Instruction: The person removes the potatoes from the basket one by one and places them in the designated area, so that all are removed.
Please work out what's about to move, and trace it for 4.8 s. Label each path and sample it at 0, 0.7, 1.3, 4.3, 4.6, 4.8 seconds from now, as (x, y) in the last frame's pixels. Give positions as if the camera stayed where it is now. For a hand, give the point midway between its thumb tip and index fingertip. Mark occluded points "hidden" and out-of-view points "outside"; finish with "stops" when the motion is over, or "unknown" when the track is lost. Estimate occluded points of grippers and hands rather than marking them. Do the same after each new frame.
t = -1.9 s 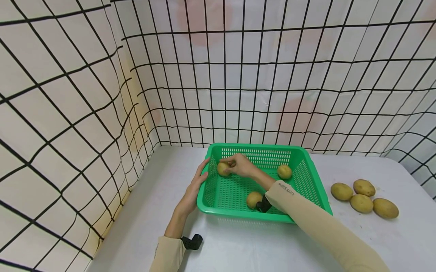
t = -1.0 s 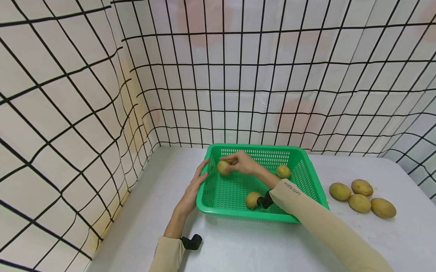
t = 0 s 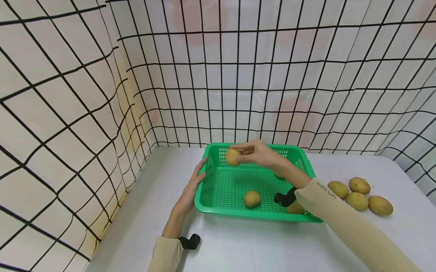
yellow-brown potato: (233, 157) (267, 147) (316, 147) hidden hidden (395, 199)
right hand: (236, 154) (269, 143) (319, 143) unknown

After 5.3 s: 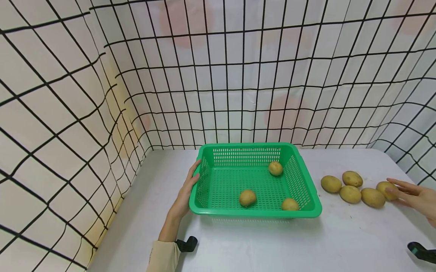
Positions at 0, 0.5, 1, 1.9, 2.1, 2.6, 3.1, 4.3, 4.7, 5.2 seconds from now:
right hand: (391, 181) (393, 179) (388, 170) (335, 155) (325, 154) (303, 158) (292, 156) (252, 163) (245, 175) (247, 186)

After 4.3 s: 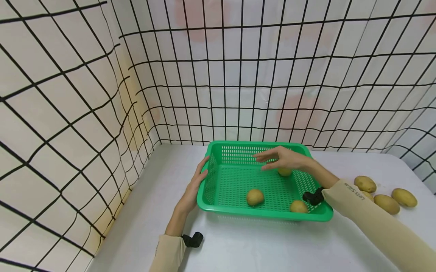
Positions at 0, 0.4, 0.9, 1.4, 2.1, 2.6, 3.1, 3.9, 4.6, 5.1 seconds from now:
yellow-brown potato: (255, 197) (255, 197) (255, 197) (255, 197) (255, 198) (255, 198) (256, 198) (251, 185) (261, 164) (283, 157)
right hand: (261, 163) (254, 175) (255, 185) (255, 191) (256, 194) (256, 195) (257, 195) (253, 183) (264, 163) (287, 155)

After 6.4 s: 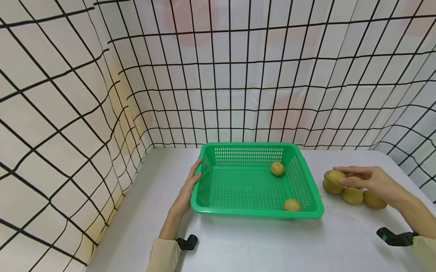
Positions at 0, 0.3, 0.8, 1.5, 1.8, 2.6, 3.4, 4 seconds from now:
yellow-brown potato: (334, 178) (344, 186) (352, 200) (356, 209) (355, 214) stops
right hand: (341, 174) (347, 181) (356, 196) (360, 204) (359, 208) (359, 209) (360, 193) (334, 166)

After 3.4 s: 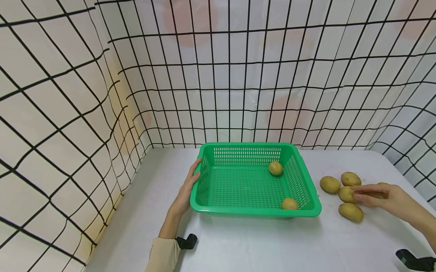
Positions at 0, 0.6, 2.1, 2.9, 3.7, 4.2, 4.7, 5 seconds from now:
right hand: (357, 192) (332, 166) (267, 147) (267, 155) (268, 162) (269, 167) stops

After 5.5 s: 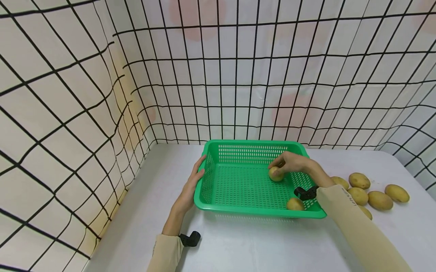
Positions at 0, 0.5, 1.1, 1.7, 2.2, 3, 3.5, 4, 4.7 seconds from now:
yellow-brown potato: (276, 174) (276, 175) (275, 173) (273, 169) (272, 166) (271, 156) (282, 149) (301, 148) (351, 161)
right hand: (273, 171) (273, 173) (271, 169) (270, 165) (271, 161) (271, 152) (283, 145) (304, 143) (353, 155)

